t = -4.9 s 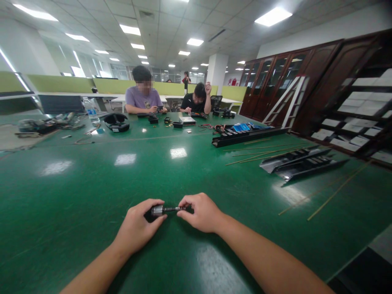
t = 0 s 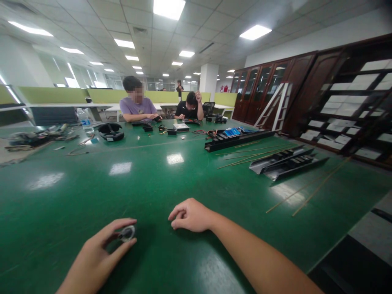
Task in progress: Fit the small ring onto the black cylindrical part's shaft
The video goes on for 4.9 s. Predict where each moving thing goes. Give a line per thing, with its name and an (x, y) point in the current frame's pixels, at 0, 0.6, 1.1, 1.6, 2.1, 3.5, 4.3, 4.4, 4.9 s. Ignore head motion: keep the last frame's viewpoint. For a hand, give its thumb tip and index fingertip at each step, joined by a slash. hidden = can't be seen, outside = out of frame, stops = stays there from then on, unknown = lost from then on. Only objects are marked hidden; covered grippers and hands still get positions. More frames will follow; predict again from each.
small dark ring fitting: hidden (180, 216) (174, 221) stops
right hand: (172, 227)/(169, 222) (172, 227)/(168, 216) (169, 232)/(164, 218) (166, 232)/(163, 223) (167, 231)/(163, 224) stops

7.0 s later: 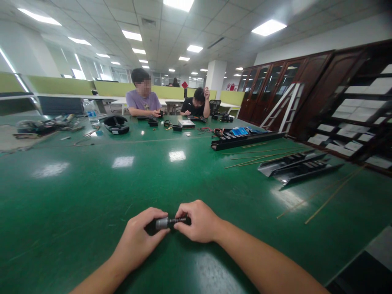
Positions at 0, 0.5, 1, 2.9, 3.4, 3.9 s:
small dark ring fitting: (184, 220) (186, 218) (188, 216) (190, 209) (188, 212) (187, 214)
right hand: (177, 227)/(177, 222) (179, 225)/(179, 219) (180, 222)/(180, 217) (184, 216)/(184, 211) (183, 219)/(182, 214) (179, 226)/(179, 220)

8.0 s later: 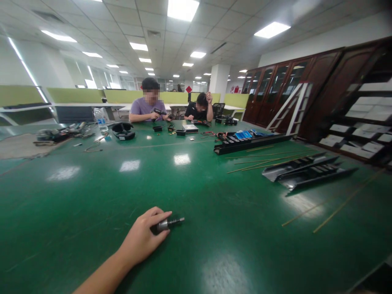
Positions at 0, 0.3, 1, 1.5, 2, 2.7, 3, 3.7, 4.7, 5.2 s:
left hand: (166, 229)/(174, 214) (166, 225)/(168, 219) (170, 229)/(174, 219) (171, 229)/(175, 219) (170, 229)/(174, 219) (170, 229)/(173, 220) (170, 228)/(173, 219) (170, 224)/(172, 215) stops

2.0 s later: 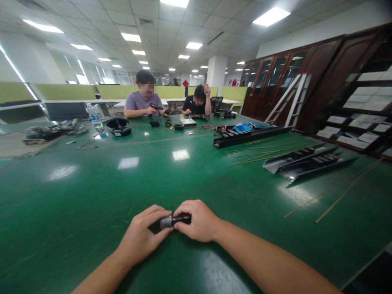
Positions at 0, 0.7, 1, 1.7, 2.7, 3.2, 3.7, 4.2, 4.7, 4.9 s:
black cylindrical part with silver collar and shaft: (165, 222) (164, 222) (165, 222) (164, 217) (164, 217) stops
small dark ring fitting: (184, 218) (184, 218) (184, 218) (184, 216) (186, 214) (187, 214) (187, 212) stops
left hand: (169, 226)/(173, 216) (169, 226)/(172, 216) (169, 225)/(172, 216) (169, 221)/(171, 211) (169, 221)/(170, 211) (168, 221)/(171, 211) (168, 221)/(170, 210) stops
right hand: (176, 227)/(173, 220) (176, 226)/(173, 221) (176, 227)/(173, 221) (177, 223)/(174, 220) (176, 220)/(176, 217) (175, 221)/(176, 217) (176, 219)/(176, 216) stops

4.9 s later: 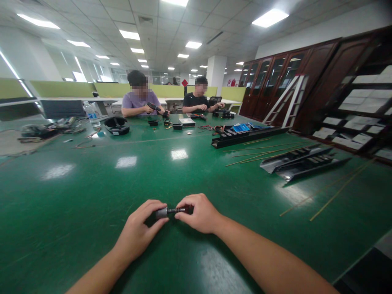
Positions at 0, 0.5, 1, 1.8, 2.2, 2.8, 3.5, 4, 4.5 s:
small dark ring fitting: (186, 209) (187, 208) (188, 208) (188, 206) (190, 204) (190, 203) (187, 208) (185, 212) (184, 221)
right hand: (177, 216)/(176, 213) (177, 215)/(177, 212) (179, 214)/(178, 211) (179, 213)/(178, 210) (181, 210)/(181, 207) (182, 208)/(182, 205) (181, 215)/(179, 211) (179, 220)/(178, 215) (174, 234)/(173, 226)

